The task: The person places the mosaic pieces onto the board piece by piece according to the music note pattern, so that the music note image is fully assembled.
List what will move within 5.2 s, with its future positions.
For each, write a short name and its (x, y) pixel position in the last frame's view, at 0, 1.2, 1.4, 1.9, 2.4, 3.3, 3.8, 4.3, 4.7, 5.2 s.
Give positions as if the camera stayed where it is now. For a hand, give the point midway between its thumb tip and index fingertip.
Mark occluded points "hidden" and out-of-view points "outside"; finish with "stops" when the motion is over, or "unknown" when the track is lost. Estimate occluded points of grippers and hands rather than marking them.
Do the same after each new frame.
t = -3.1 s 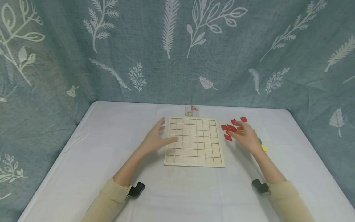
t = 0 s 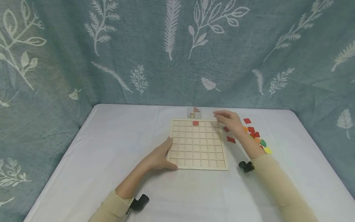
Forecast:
red square tile: hidden (231, 123) (219, 123) (202, 123) (198, 128) stops
red triangle tile: (229, 139) (229, 139) (229, 139) (229, 139) (229, 139) (229, 139) (230, 137) (228, 135) (212, 122) (202, 122)
right hand: (206, 115) (224, 124) (213, 123) (196, 124) (192, 127) (212, 117) (221, 137) (219, 135) (204, 124) (193, 123)

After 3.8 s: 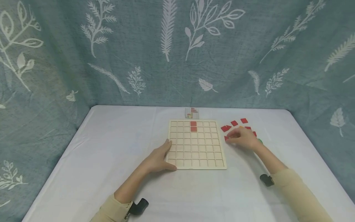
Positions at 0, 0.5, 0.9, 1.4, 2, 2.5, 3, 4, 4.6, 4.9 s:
red triangle tile: (227, 138) (225, 136) (210, 124) (200, 123) stops
red square tile: (225, 128) (225, 128) (225, 128) (225, 128) (225, 128) (224, 129) (221, 129) (222, 128) (222, 127) (212, 124)
right hand: (219, 138) (216, 137) (202, 125) (191, 124) (206, 116) (219, 128) (216, 129) (216, 127) (214, 126) (204, 124)

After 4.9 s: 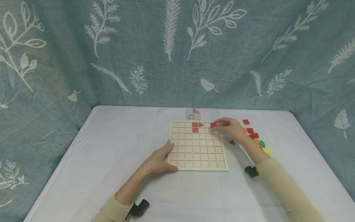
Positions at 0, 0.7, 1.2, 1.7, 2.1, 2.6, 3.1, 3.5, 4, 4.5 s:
red square tile: (214, 125) (202, 130) stops
red triangle tile: (230, 130) (230, 130) (230, 130) (230, 130) (229, 130) (219, 128) (209, 129) stops
right hand: (206, 125) (196, 129) (209, 123) (224, 130) (223, 131) (212, 130) (202, 130) (200, 130) (209, 122) (234, 130)

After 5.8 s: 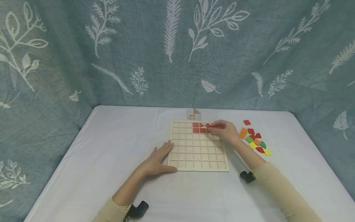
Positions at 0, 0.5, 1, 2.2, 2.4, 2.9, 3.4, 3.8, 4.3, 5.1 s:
red square tile: (209, 125) (197, 135) stops
red square tile: (251, 131) (251, 131) (251, 131) (247, 129) (243, 125) (210, 133) (203, 136) stops
right hand: (202, 127) (190, 136) (197, 129) (239, 129) (235, 126) (204, 133) (197, 136) (194, 136) (198, 131) (238, 123)

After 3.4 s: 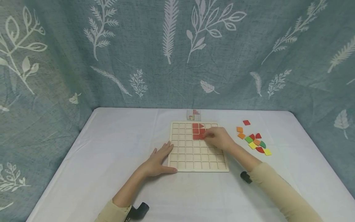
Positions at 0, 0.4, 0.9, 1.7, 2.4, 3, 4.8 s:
red square tile: (246, 123) (246, 123) (246, 123) (246, 122) (218, 128) (210, 136) (210, 137)
right hand: (196, 137) (193, 137) (198, 132) (238, 123) (211, 128) (202, 136) (225, 141)

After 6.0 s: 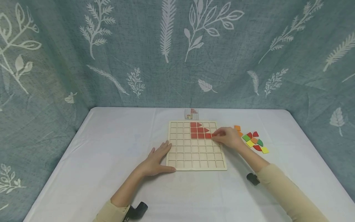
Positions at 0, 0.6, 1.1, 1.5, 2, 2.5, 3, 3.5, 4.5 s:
orange square tile: (237, 128) (237, 128) (237, 128) (236, 127) (232, 124) (204, 137) (195, 142) stops
right hand: (205, 136) (223, 125) (232, 126) (229, 126) (224, 125) (198, 137) (188, 142) (201, 133) (239, 136)

